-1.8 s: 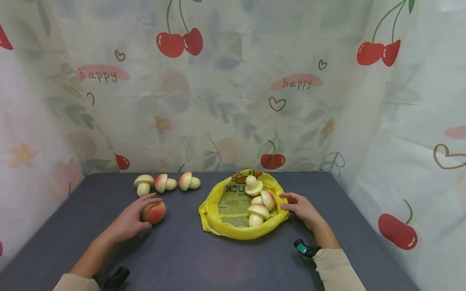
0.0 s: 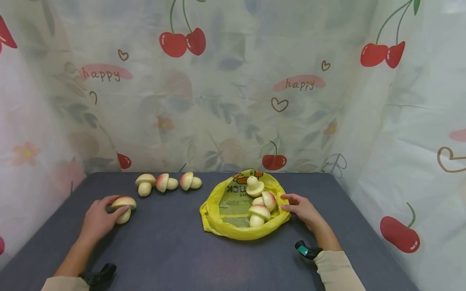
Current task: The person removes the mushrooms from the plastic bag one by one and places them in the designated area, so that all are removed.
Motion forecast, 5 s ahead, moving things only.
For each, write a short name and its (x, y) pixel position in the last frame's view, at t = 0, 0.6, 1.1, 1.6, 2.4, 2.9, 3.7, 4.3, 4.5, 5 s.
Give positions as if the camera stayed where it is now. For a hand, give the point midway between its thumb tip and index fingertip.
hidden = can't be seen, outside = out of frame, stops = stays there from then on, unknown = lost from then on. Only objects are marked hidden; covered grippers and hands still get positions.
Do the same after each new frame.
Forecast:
cream toy mushroom with red-tipped cap: (124, 209) (122, 205) (121, 198) (122, 194) stops
left hand: (128, 199) (126, 194) (122, 189) (122, 186) (119, 186) (127, 185) (171, 190) (210, 194) (222, 197) (245, 204)

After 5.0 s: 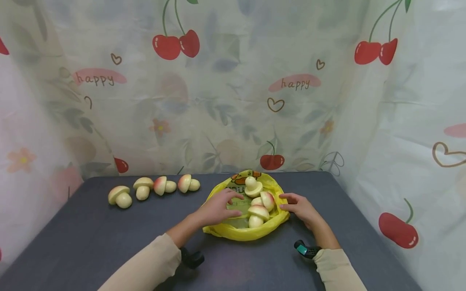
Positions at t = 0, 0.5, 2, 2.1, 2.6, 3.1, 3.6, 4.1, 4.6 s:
cream toy mushroom with red-tipped cap: (258, 216) (259, 215) (246, 199) (243, 197) (221, 193) (198, 200) (171, 210) (148, 214) (129, 216)
left hand: (243, 205) (259, 212) (249, 196) (245, 193) (224, 190) (202, 198) (177, 206) (154, 208) (137, 211)

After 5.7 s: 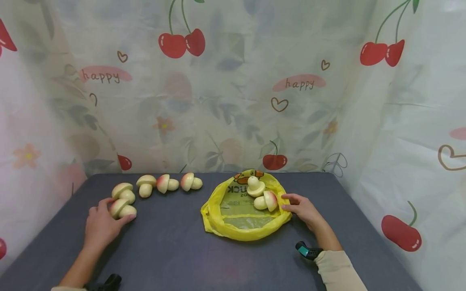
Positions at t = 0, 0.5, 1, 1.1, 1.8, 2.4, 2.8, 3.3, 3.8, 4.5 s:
left hand: (127, 205) (136, 198) (162, 185) (167, 184) (202, 180) (221, 170) (238, 168) (255, 178) (253, 186) (251, 185)

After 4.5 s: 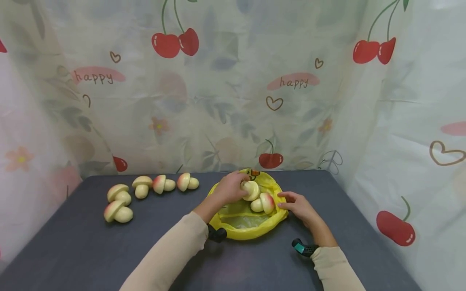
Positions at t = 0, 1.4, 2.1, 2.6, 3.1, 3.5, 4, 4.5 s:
cream toy mushroom with red-tipped cap: (250, 190) (198, 193) (161, 202) (153, 201) (156, 205) (158, 205) (156, 204) (151, 202)
left hand: (248, 184) (198, 192) (166, 194) (161, 196) (165, 197) (166, 199) (164, 198) (161, 197)

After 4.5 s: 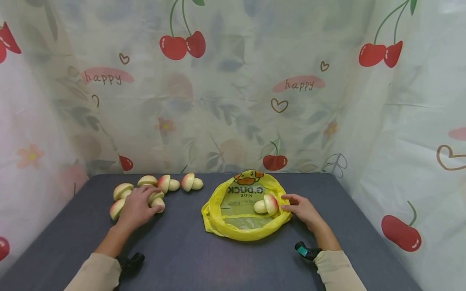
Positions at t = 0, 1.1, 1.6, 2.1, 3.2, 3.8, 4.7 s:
cream toy mushroom with red-tipped cap: (267, 205) (267, 205) (267, 205) (267, 205) (270, 205) (266, 200) (246, 192)
left hand: (165, 197) (199, 198) (232, 200) (254, 197) (274, 201) (271, 196) (249, 187)

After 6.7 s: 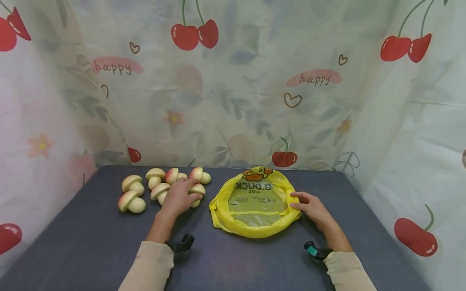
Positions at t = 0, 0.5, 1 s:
left hand: (202, 186) (192, 183) (189, 182)

